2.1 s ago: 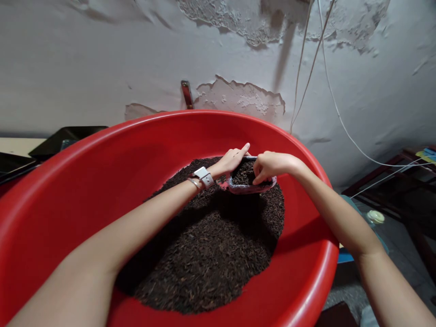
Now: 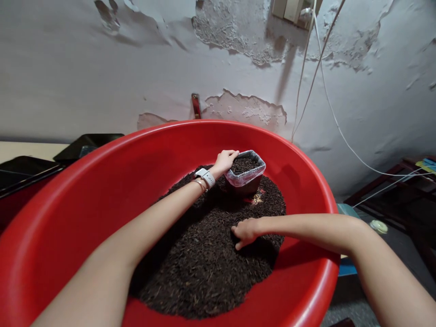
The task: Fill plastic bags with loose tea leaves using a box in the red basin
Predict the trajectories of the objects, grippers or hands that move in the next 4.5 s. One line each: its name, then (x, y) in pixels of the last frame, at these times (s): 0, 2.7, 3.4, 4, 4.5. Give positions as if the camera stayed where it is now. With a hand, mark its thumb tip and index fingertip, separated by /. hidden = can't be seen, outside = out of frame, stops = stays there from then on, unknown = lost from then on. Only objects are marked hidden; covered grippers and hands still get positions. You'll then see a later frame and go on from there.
translucent plastic bag: (245, 169) (249, 170) (249, 166) (254, 158) (252, 154)
left hand: (240, 152)/(239, 160) (244, 166)/(241, 164) (239, 165)/(234, 161) (238, 148)/(236, 150) (227, 129)/(223, 137)

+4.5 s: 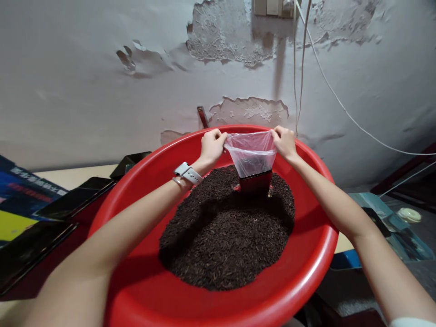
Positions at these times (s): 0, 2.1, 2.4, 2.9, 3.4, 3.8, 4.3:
translucent plastic bag: (251, 153) (241, 156) (241, 157) (240, 153) (239, 160) (251, 154) (248, 155)
left hand: (225, 134)/(222, 142) (226, 170)/(234, 166) (225, 168)/(232, 165) (214, 161)/(223, 154) (218, 164)/(225, 161) (217, 166)/(223, 161) (223, 176)/(221, 170)

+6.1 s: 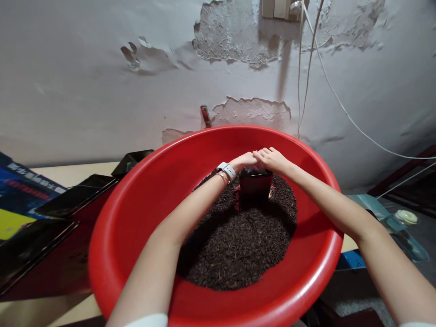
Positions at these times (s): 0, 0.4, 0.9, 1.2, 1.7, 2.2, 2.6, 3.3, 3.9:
translucent plastic bag: (255, 169) (256, 163) (252, 159) (250, 156) (252, 156) (250, 157) (250, 158) (251, 152) (248, 163)
right hand: (259, 160)/(254, 155) (262, 162)/(259, 158) (259, 154)/(259, 149) (265, 141)/(261, 141) (221, 230)/(220, 211) (186, 216)/(193, 204) (207, 237)/(199, 219) (232, 197)/(222, 193) (246, 153)/(241, 150)

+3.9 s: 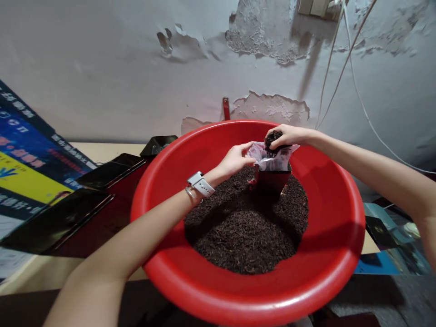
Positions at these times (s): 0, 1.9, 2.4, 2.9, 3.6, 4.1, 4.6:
translucent plastic bag: (272, 157) (279, 153) (273, 165) (284, 163) (279, 165) (276, 166) hidden
black tin lid with gold emblem: (379, 233) (379, 233) (379, 233) (379, 233) (379, 233) (385, 234) (270, 153)
left hand: (256, 161)/(262, 144) (289, 167)/(284, 155) (288, 155)/(286, 154) (278, 166)/(286, 161) (287, 166)/(283, 168) (268, 154)/(267, 154) (255, 143)/(255, 146)
right hand: (271, 147)/(266, 144) (286, 149)/(280, 144) (282, 156)/(274, 150) (285, 160)/(281, 160) (353, 204)/(350, 204) (358, 210)/(355, 210) (282, 150)/(285, 149)

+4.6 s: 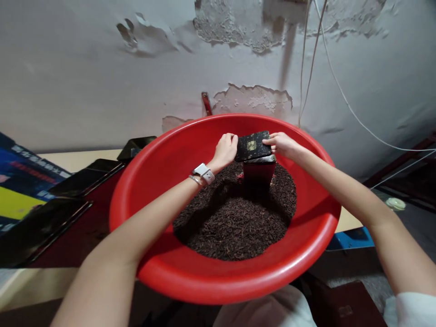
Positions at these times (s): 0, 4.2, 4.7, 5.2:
left hand: (235, 136)/(237, 139) outside (157, 132)/(154, 133) unknown
right hand: (262, 141)/(265, 139) (411, 214)/(419, 195) (256, 192)/(253, 189) (255, 203)/(251, 203)

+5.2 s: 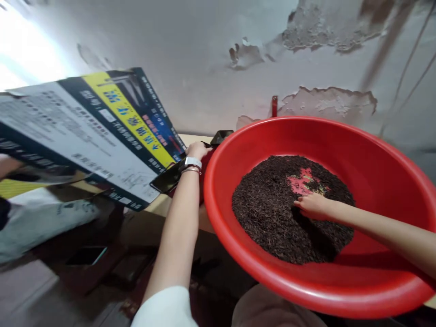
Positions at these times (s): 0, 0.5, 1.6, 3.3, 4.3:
dark tea tin with gold interior: hidden hidden (306, 167) (312, 179) (315, 185)
black tin lid with gold underside: hidden hidden (306, 147) (347, 144) hidden
right hand: (301, 209)/(297, 207) (201, 167)/(198, 168) (312, 163)/(312, 160) (360, 147)/(360, 142) (310, 193)/(308, 196)

